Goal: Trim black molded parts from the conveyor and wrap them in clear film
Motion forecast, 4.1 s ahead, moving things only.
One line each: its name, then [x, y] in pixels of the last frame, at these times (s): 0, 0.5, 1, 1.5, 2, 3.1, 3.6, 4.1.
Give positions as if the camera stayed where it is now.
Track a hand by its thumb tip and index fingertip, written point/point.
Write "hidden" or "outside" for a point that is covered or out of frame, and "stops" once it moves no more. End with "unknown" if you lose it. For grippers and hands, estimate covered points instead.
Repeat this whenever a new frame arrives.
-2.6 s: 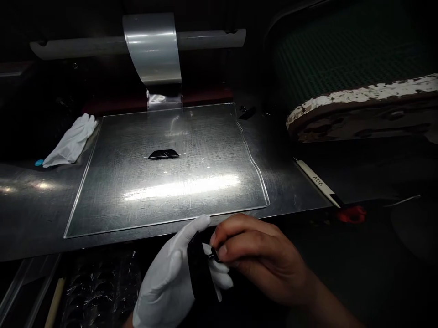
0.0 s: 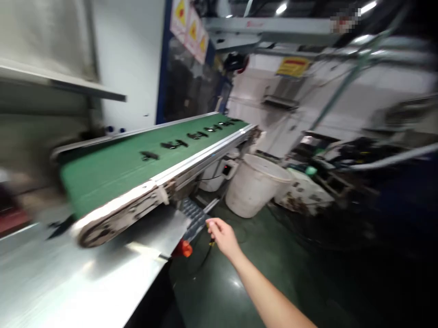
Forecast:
cream-handled utility knife: [147, 251] [113, 275] hidden hidden hidden hidden outside outside
right hand: [203, 224]/[204, 223] [85, 307]/[83, 294] unknown

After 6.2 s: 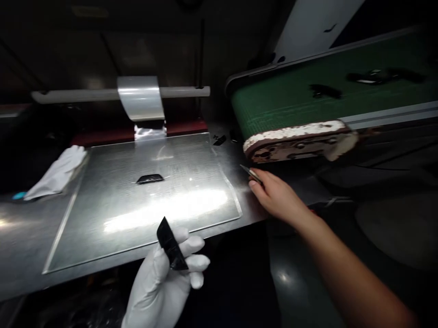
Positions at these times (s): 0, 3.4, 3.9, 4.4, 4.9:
black trapezoid molded part: [171, 245] [147, 251] [158, 255] [175, 241] [174, 264]
left hand: [166, 248]/[183, 235] [135, 243]/[151, 231] [151, 248]/[172, 231] [153, 244]/[182, 229] [164, 266]/[181, 238]
right hand: [250, 185]/[247, 175] [175, 246]/[157, 249] [179, 252]/[170, 251] [185, 245]/[180, 239] [194, 256]/[182, 251]

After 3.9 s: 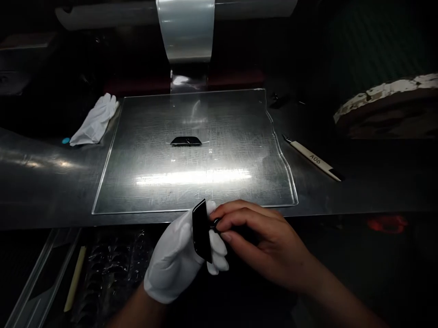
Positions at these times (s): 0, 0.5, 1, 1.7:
black trapezoid molded part: [201, 231] [224, 222] [223, 248] [223, 237]
left hand: [192, 221]/[215, 207] [194, 217]/[227, 207] [211, 247]/[228, 219] [235, 249]/[236, 229]
right hand: [227, 234]/[219, 233] [237, 230]/[232, 222] [245, 243]/[235, 237] [237, 245]/[234, 240]

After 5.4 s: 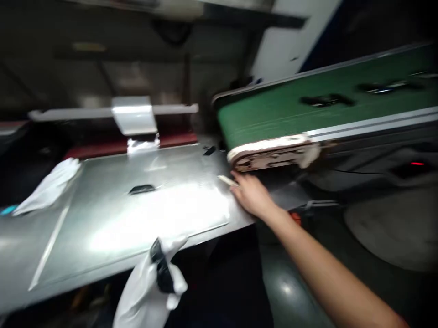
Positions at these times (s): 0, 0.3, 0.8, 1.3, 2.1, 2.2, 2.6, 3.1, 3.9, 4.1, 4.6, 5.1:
black trapezoid molded part: hidden [122, 283] [130, 288] [136, 288] [134, 288] [133, 288] [131, 282] [137, 278] [148, 285] [151, 282] [150, 286] [143, 279]
cream-handled utility knife: [229, 182] [184, 208] [136, 269] [146, 271] [144, 273] [144, 275] [145, 288] [151, 286] [141, 253] [143, 250] [144, 247] [151, 243]
right hand: [234, 189]/[230, 180] [209, 207]/[201, 196] [154, 276]/[145, 280] [161, 279]/[157, 288] [158, 282]/[147, 279] [160, 282]/[148, 282] [158, 294]/[141, 290] [151, 317]/[140, 289] [165, 255]/[158, 248] [166, 253]/[159, 244] [170, 249]/[160, 240] [164, 254]/[160, 247]

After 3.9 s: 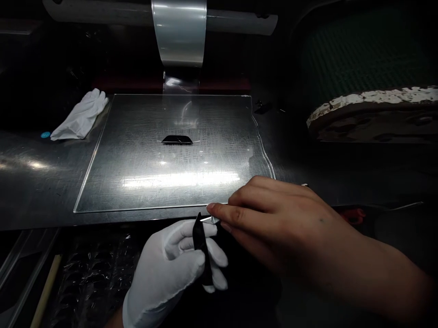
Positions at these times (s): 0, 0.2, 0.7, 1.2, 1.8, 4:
black trapezoid molded part: [201, 249] [202, 245] [201, 250] [196, 242] [197, 259] [172, 230]
cream-handled utility knife: [216, 220] [217, 218] [218, 215] [235, 210] [248, 197] [214, 241]
left hand: [209, 246]/[217, 228] [214, 241]/[218, 228] [208, 240]/[218, 233] [198, 233]/[216, 224] [201, 244]/[228, 249] [183, 221]/[178, 209]
right hand: [227, 224]/[212, 211] [226, 220]/[212, 206] [231, 217]/[214, 202] [224, 221]/[217, 211] [228, 204]/[233, 212] [224, 244]/[212, 242]

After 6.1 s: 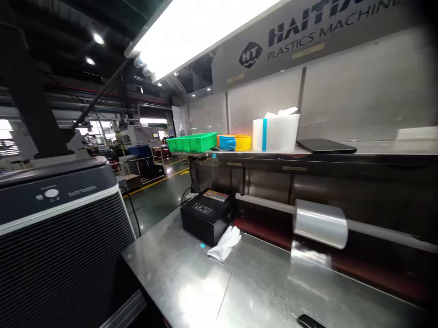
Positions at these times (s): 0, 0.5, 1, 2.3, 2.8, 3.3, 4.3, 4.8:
cream-handled utility knife: hidden hidden hidden hidden hidden hidden [325, 316] outside
clear film strip: [311, 260] [311, 260] [311, 260] [311, 271] [316, 271] [316, 271] [314, 269] [315, 266]

